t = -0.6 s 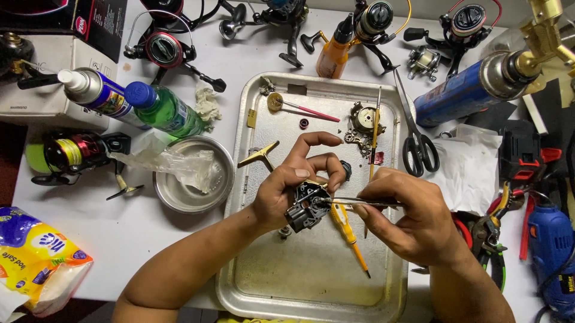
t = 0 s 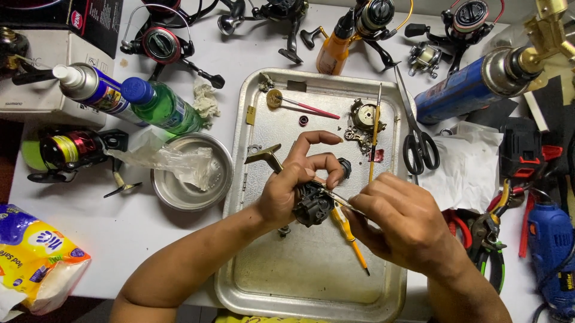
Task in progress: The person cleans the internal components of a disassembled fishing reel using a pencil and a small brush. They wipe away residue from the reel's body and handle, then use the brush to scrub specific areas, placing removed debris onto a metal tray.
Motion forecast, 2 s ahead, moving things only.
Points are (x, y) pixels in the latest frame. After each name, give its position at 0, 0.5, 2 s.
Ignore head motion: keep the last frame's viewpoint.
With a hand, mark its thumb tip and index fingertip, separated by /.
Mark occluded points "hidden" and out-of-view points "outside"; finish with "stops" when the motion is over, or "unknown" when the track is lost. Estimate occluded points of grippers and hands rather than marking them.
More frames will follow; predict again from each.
black fishing reel body with gold foot: (311, 203) (313, 210) (312, 216)
metal tweezers: (350, 205) (341, 210) (345, 216)
left hand: (311, 176)/(336, 144) (319, 184)/(343, 143) (319, 191)/(346, 129)
right hand: (344, 211)/(354, 205) (343, 216)/(351, 216) (337, 217)/(354, 218)

